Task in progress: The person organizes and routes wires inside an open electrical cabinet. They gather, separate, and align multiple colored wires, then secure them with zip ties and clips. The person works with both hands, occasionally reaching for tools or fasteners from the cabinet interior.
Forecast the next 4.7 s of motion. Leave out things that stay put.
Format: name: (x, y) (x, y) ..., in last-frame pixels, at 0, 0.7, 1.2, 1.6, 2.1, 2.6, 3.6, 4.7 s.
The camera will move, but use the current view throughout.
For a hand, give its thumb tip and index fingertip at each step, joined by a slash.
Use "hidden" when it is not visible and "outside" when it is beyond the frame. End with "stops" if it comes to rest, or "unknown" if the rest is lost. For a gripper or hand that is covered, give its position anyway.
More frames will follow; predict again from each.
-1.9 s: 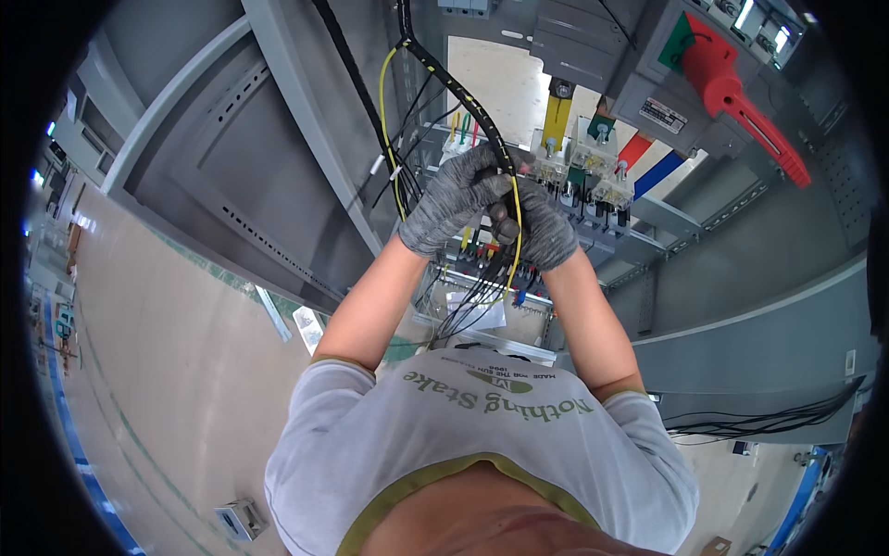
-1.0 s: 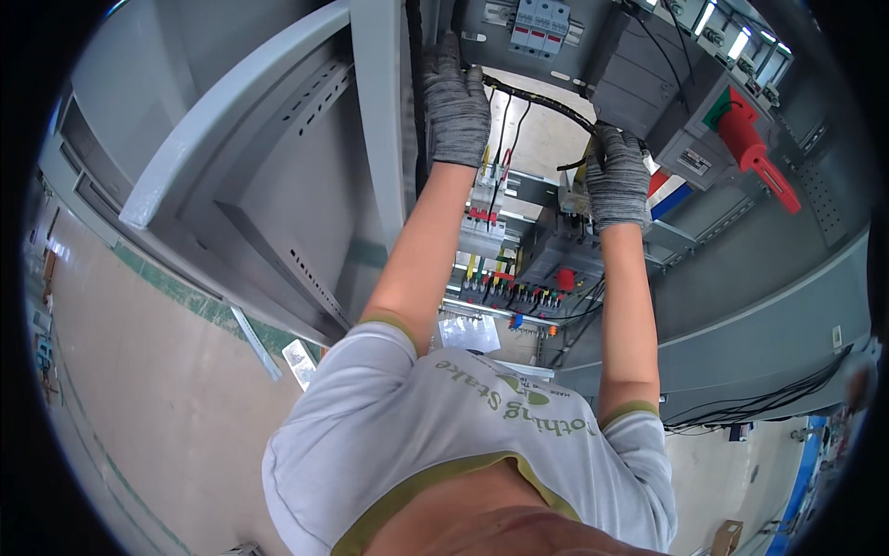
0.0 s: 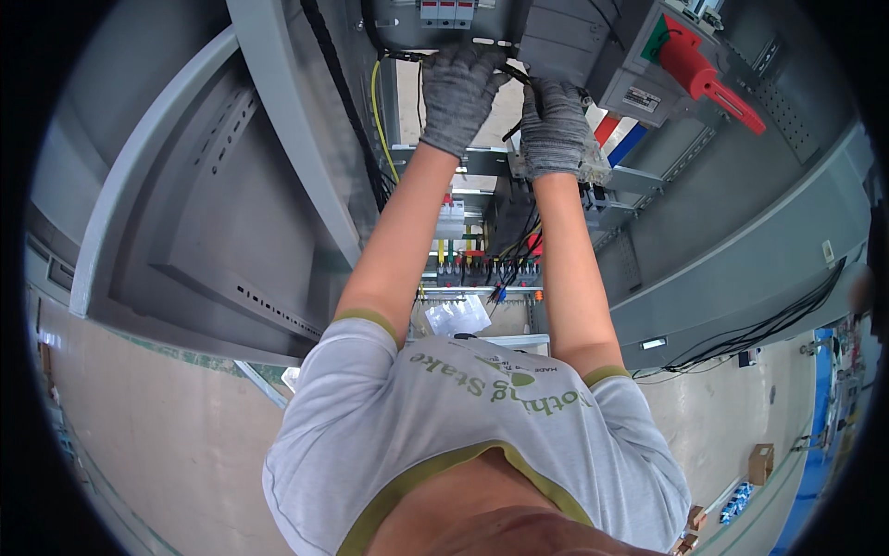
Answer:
black and yellow wire bundle: (515, 74) (525, 79) (528, 125) (508, 147) (517, 163) (531, 171) (542, 203) (555, 238)
black spiral cable wrap: (513, 131) (509, 123) (517, 116) (525, 109) (505, 221) stops
left hand: (503, 77)/(500, 57) (511, 70)/(500, 45) (506, 109)/(496, 95) (499, 136)/(506, 136) (519, 146)/(513, 144) (512, 148)/(511, 144) (539, 130)/(532, 134) (559, 109)/(546, 127)
right hand: (532, 92)/(537, 78) (535, 122)/(538, 106) (540, 127)/(532, 122) (524, 151)/(528, 138) (541, 207)/(542, 191) (539, 223)/(544, 198) (560, 223)/(567, 195) (552, 250)/(555, 221)

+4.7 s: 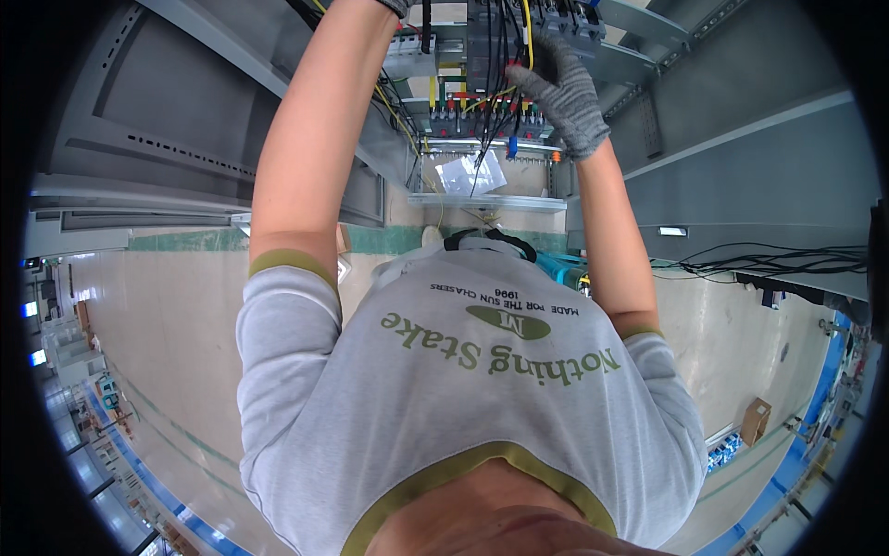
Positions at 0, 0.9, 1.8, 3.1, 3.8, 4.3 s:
black and yellow wire bundle: (508, 49) (496, 59) (413, 146) (386, 259) (380, 273) (378, 213)
left hand: outside (506, 120)/(512, 101) (404, 227)/(409, 216) (381, 328)/(379, 323) (360, 330)/(353, 321) (360, 304)/(357, 291)
right hand: (516, 70)/(525, 40) (519, 75)/(514, 69) (507, 75)/(509, 59) (392, 305)/(390, 299) (374, 323)/(377, 314) (360, 282)/(370, 281)

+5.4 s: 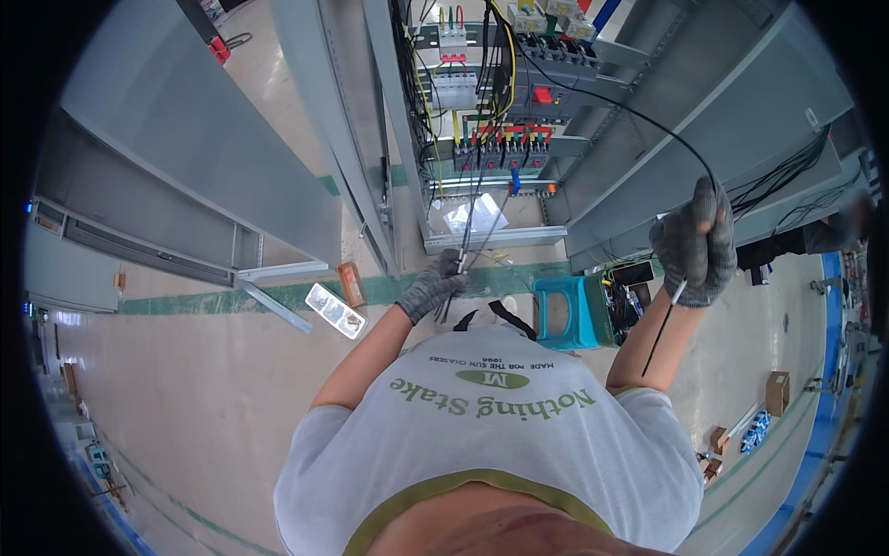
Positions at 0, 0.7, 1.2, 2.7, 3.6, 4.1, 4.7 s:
black and yellow wire bundle: (483, 139) (485, 136) (465, 148) (460, 139) (491, 10) (496, 8) (481, 11)
left hand: (465, 277)/(465, 255) (499, 226)/(486, 219) (462, 236)/(459, 228) (436, 241)/(435, 247) (507, 60)/(487, 46) (497, 16)/(492, 14) (505, 31)/(493, 30)
right hand: (724, 216)/(699, 219) (529, 224)/(519, 238) (465, 253)/(459, 249) (536, 115)/(545, 103) (498, 12)/(495, 5) (504, 12)/(503, 7) (489, 16)/(487, 21)

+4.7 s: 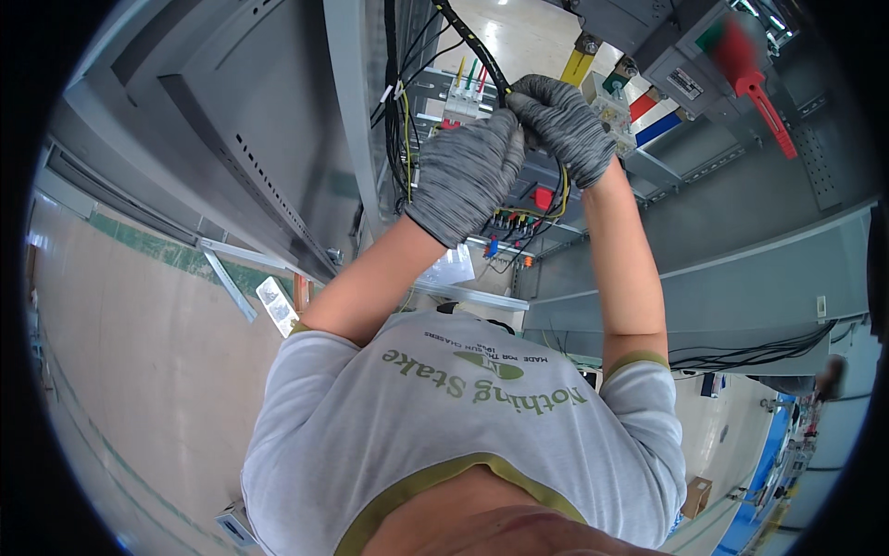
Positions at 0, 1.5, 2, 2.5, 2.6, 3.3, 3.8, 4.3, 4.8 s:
black spiral cable wrap: hidden (593, 110) (570, 137) (543, 93) (545, 77) (496, 167) (500, 162) (536, 57) (539, 98)
left hand: (520, 136)/(508, 124) (571, 171)/(575, 136) (502, 106)/(508, 81) (525, 99)/(526, 86) (525, 100)/(531, 94) (492, 122)/(507, 136) (487, 140)/(509, 146) (516, 99)/(520, 80) (515, 133)/(524, 140)
right hand: (511, 102)/(506, 105) (513, 92)/(507, 94) (518, 86)/(516, 96) (523, 102)/(517, 111) (529, 104)/(523, 119) (517, 121)/(519, 101) (501, 110)/(508, 92) (527, 87)/(521, 103) (530, 124)/(529, 106)

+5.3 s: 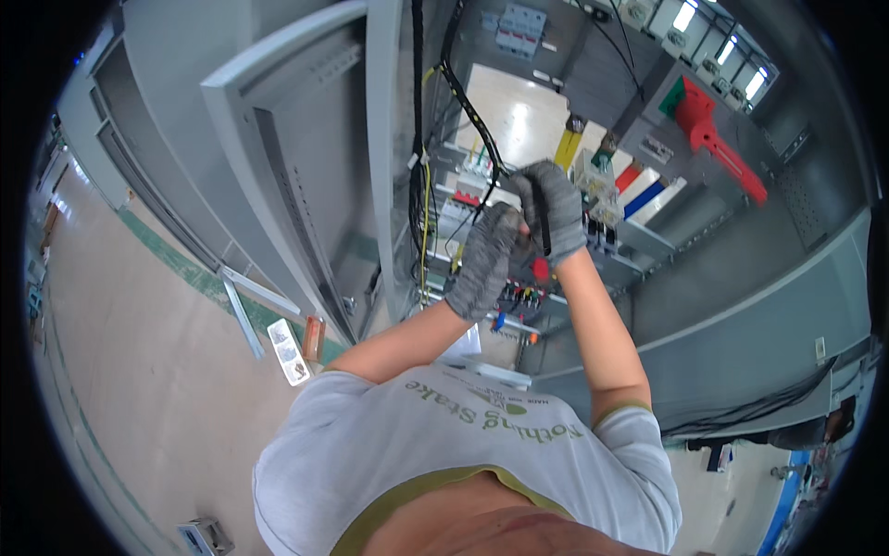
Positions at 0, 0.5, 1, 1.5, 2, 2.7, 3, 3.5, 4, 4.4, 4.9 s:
black and yellow wire bundle: (499, 167) (518, 182) (517, 186) (518, 187) (532, 196) (534, 202) (535, 205) (527, 204) (514, 188) (515, 200) (528, 193)
black spiral cable wrap: (540, 215) (574, 185) (527, 249) (573, 200) (553, 210) (526, 223) hidden hidden hidden hidden hidden
left hand: (517, 218)/(524, 220) (522, 196)/(524, 169) (522, 199)/(529, 205) (524, 213)/(527, 200) (530, 192)/(540, 190) (525, 191)/(535, 195) (524, 192)/(533, 195) (524, 212)/(524, 207) (523, 197)/(527, 192) (523, 206)/(531, 191) (514, 186)/(513, 182)
right hand: (519, 181)/(524, 176) (527, 176)/(521, 187) (532, 205)/(542, 181) (537, 186)/(535, 194) (548, 202)/(545, 200) (551, 200)/(537, 197) (545, 204)/(536, 205) (535, 212)/(520, 199) (529, 234)/(529, 219) (531, 213)/(520, 195) (534, 225)/(537, 214)

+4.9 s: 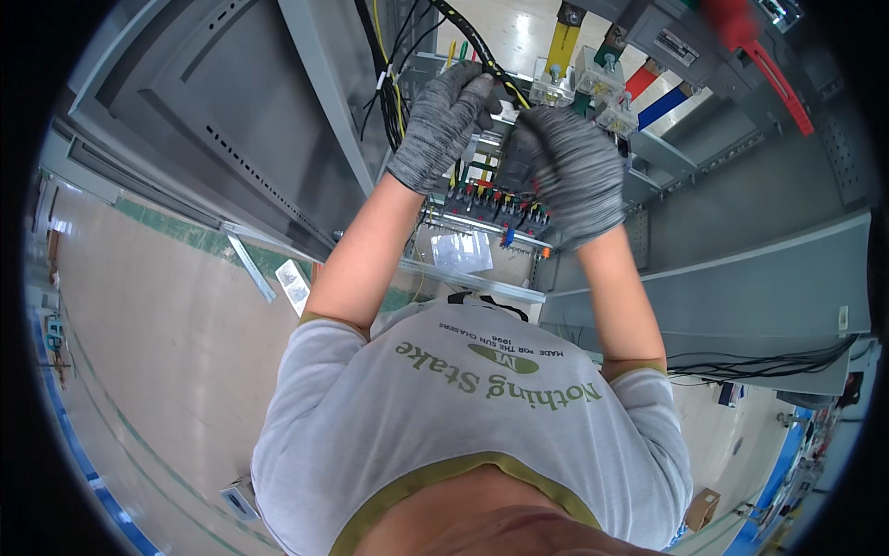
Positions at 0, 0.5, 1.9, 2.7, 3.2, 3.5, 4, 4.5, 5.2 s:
black and yellow wire bundle: (514, 95) (511, 103) (510, 94) (508, 90) (497, 91) (492, 103) (489, 114) (486, 90) (485, 89)
black spiral cable wrap: hidden (489, 133) hidden hidden (471, 162) (474, 125) (484, 140) (466, 119) (478, 102)
left hand: (496, 87)/(496, 83) (501, 98)/(503, 86) (492, 96)/(503, 78) (492, 93)/(515, 82) (492, 105)/(489, 81) (488, 131)/(469, 92) (479, 158)/(466, 129) (456, 124)/(447, 106) (486, 141)/(476, 120)
right hand: (524, 133)/(527, 119) (514, 107)/(498, 97) (524, 139)/(526, 121) (483, 162)/(485, 139) (505, 94)/(504, 71) (499, 89)/(492, 76) (495, 89)/(485, 81) stops

